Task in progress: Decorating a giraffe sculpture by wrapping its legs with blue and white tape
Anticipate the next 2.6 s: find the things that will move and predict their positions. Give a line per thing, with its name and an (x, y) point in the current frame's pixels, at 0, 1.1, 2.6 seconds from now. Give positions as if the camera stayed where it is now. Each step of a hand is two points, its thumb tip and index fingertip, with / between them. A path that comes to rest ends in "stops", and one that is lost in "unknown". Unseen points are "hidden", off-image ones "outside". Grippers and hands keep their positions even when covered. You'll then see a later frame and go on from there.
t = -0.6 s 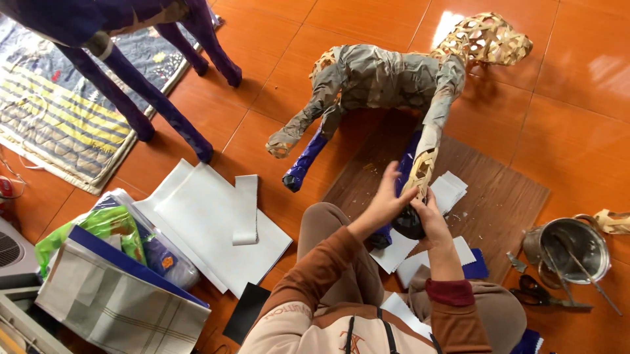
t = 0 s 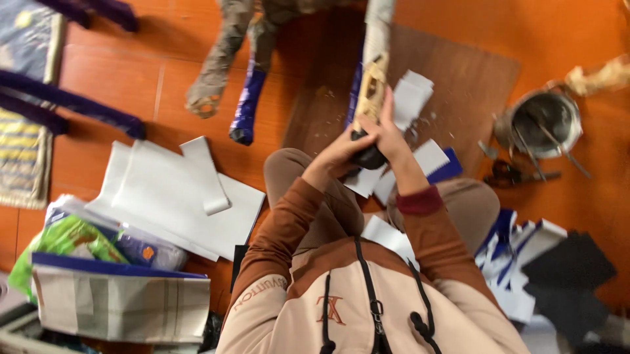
woven giraffe sculpture partly wrapped in grey paper: (330, 8) outside outside
long white tape strip: (390, 239) (453, 272) (511, 144)
left hand: (379, 136)/(374, 126) (366, 137)/(356, 137) (338, 164)/(340, 151)
right hand: (359, 115)/(387, 85) (388, 250)/(389, 219) (511, 108)/(513, 107)

